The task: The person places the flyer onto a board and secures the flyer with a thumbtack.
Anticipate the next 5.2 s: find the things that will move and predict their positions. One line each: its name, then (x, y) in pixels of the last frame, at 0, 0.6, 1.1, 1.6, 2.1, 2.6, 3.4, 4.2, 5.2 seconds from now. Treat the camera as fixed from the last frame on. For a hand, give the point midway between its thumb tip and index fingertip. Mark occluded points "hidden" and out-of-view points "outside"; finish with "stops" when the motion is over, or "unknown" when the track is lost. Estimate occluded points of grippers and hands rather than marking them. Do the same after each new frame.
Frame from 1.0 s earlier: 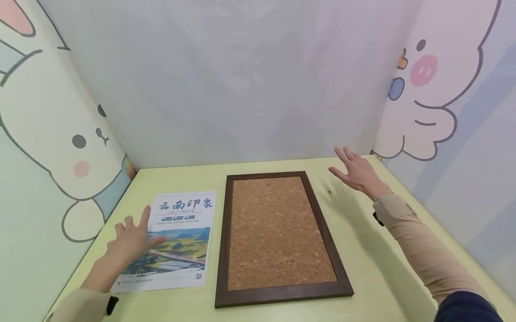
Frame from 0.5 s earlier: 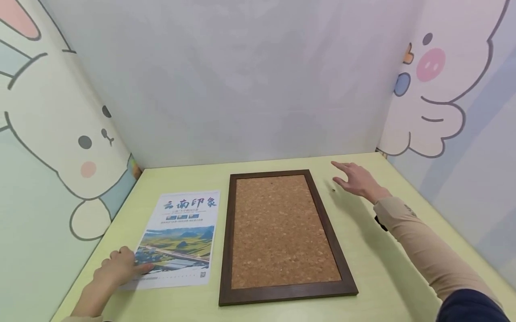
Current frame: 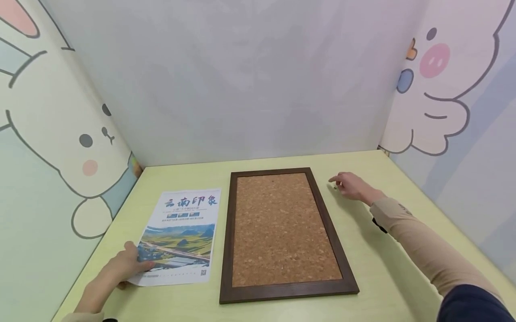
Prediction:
landscape travel flyer: (178, 233) (176, 214) (197, 194) (235, 191) (264, 197) (277, 213) (278, 219) stops
small thumbtack: (335, 187) hidden hidden hidden hidden hidden (324, 173) (283, 168) (268, 180)
left hand: (139, 263) (139, 234) (162, 218) (202, 216) (234, 220) (249, 230) (248, 232) (256, 231) unknown
right hand: (338, 184) (337, 188) (337, 189) (337, 189) (338, 189) (337, 190) (327, 175) (284, 167) (268, 179)

